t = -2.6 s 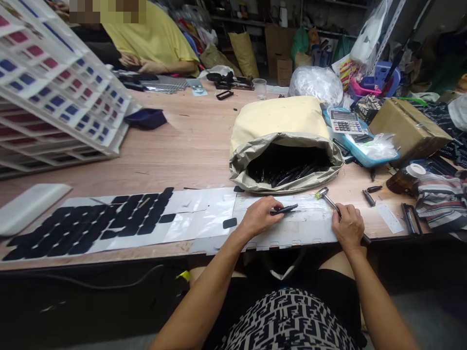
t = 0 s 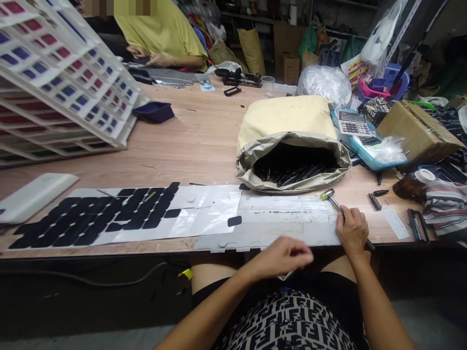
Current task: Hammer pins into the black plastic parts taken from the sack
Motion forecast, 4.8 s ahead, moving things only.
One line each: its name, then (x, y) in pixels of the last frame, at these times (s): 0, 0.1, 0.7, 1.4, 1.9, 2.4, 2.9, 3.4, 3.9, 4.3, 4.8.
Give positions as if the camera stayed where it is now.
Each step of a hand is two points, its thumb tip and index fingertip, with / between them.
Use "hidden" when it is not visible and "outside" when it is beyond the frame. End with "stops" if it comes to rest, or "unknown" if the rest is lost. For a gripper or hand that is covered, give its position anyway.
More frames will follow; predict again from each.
small hammer with yellow tip: (341, 211) (342, 210) (341, 211) (309, 225) (310, 227) (341, 209) (341, 208) (340, 208) (340, 210) (342, 209) (312, 223)
black plastic part: hidden hidden (305, 181) (285, 216) (285, 216) (286, 216) hidden hidden hidden hidden hidden
black plastic part: hidden hidden hidden hidden hidden hidden hidden hidden (297, 182) (288, 214) (288, 213)
left hand: (309, 254)/(310, 255) (312, 211)/(313, 210) (307, 185)/(307, 181) (289, 219)/(290, 214) (289, 219)/(291, 212) (289, 219)/(290, 214) (285, 265)/(286, 265) (301, 184)/(304, 181) (299, 188)/(297, 185) (290, 218)/(289, 213) (290, 216)/(289, 211)
right hand: (342, 215)/(341, 207) (342, 215)/(342, 207) (343, 215)/(342, 208) (315, 231)/(308, 221) (316, 233)/(309, 223) (344, 210)/(341, 203) (342, 211)/(340, 204) (342, 212)/(340, 204) (342, 212)/(341, 205) (342, 211)/(341, 203) (316, 228)/(310, 219)

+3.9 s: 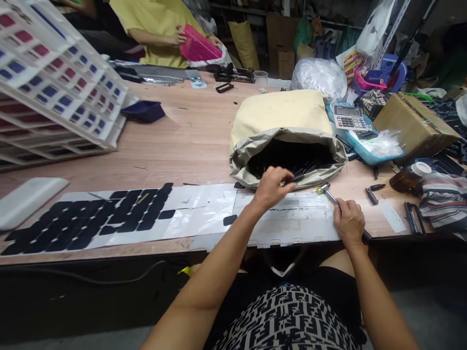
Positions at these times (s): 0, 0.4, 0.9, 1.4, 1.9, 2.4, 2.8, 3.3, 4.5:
small hammer with yellow tip: (337, 205) (339, 204) (308, 219) (304, 224) (328, 208) (336, 204) stops
black plastic part: (292, 179) (284, 211) (284, 210) (280, 209) (284, 209) (289, 242) hidden hidden hidden
left hand: (294, 184)/(292, 181) (287, 214)/(285, 210) (286, 213)/(285, 208) (285, 212)/(285, 208) (285, 212)/(285, 209) (284, 244)/(289, 240) (279, 261)/(279, 263) (290, 192)/(292, 193) (282, 217)/(284, 210)
right hand: (339, 208)/(337, 200) (339, 206)/(338, 198) (312, 224)/(306, 215) (309, 227)/(302, 217) (330, 212)/(326, 204) (338, 207)/(336, 200) stops

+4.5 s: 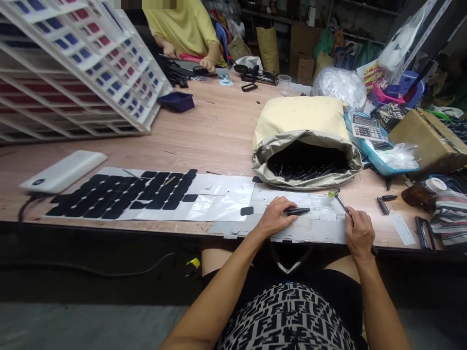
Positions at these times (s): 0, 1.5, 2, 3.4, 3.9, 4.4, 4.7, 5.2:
small hammer with yellow tip: (347, 211) (354, 210) (355, 211) (356, 211) (319, 220) (320, 221) (340, 212) (352, 210)
black plastic part: hidden hidden hidden (299, 208) (297, 208) (295, 209) (298, 209) (304, 263)
left hand: (295, 216)/(297, 209) (298, 220)/(300, 217) (285, 257)/(284, 260) (296, 213)/(299, 206) (298, 212)/(298, 208) (297, 212)/(298, 208) (297, 212)/(297, 208) (301, 262)/(303, 259)
right hand: (348, 215)/(346, 207) (356, 212)/(355, 206) (355, 213)/(355, 207) (356, 213)/(355, 207) (323, 226)/(317, 217) (325, 226)/(319, 218) (343, 217)/(340, 208) (353, 212)/(353, 206)

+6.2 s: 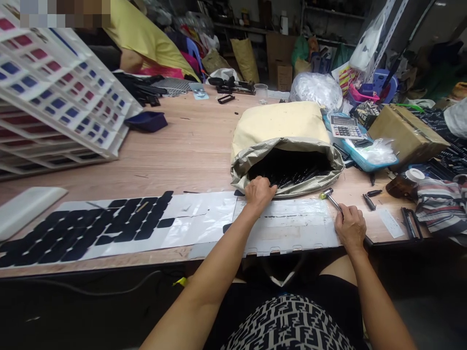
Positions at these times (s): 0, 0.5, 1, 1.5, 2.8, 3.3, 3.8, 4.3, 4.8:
small hammer with yellow tip: (339, 209) (340, 210) (340, 209) (339, 210) (299, 233) (312, 226) (346, 210) stops
left hand: (274, 186)/(270, 187) (284, 222)/(281, 219) (283, 222)/(282, 218) (282, 222)/(282, 219) (282, 219)/(284, 216) (281, 220)/(284, 215) (283, 225)/(284, 219) (281, 271)/(282, 270) (267, 177)/(265, 173)
right hand: (341, 213)/(340, 206) (342, 213)/(340, 205) (342, 213)/(340, 205) (341, 214)/(340, 206) (305, 237)/(297, 227) (317, 230)/(311, 221) (348, 213)/(347, 206) stops

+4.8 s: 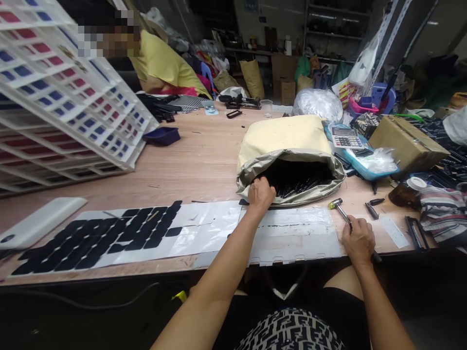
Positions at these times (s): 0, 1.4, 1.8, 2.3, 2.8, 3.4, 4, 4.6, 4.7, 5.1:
small hammer with yellow tip: (347, 221) (299, 236) (317, 229) (346, 213) (346, 214) (346, 215) (346, 216) (346, 215) (346, 215) (336, 219)
black plastic part: hidden (280, 226) (283, 227) (288, 259) hidden hidden hidden hidden hidden hidden
left hand: (271, 186)/(269, 183) (284, 230)/(279, 205) (283, 230)/(285, 217) (287, 264)/(296, 255) (287, 276)/(289, 271) (273, 191)/(274, 193) (265, 190)/(262, 183) (281, 228)/(285, 222) stops
right hand: (350, 224)/(349, 216) (304, 239)/(297, 230) (321, 233)/(316, 222) (348, 216)/(347, 210) (347, 217)/(346, 210) (347, 218)/(346, 210) (347, 219)/(346, 211) (347, 219)/(346, 211) (347, 218)/(347, 210) (337, 223)/(335, 218)

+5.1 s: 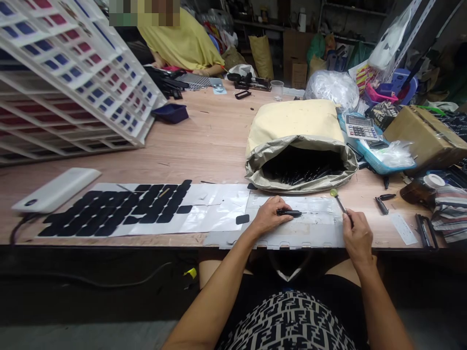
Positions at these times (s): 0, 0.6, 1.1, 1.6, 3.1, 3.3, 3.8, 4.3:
small hammer with yellow tip: (344, 212) (310, 224) (312, 226) (350, 211) (351, 212) (351, 212) (352, 212) (346, 211)
left hand: (291, 217)/(291, 211) (290, 217)/(290, 212) (290, 217)/(290, 212) (291, 216)/(290, 212) (303, 173)/(297, 171) (296, 172)/(295, 170) (289, 211)/(290, 207) (296, 213)/(294, 207)
right hand: (345, 216)/(343, 211) (311, 228)/(305, 216) (317, 231)/(310, 219) (352, 212)/(352, 206) (353, 215)/(352, 208) (353, 215)/(352, 208) (352, 214)/(353, 207) (345, 216)/(342, 208)

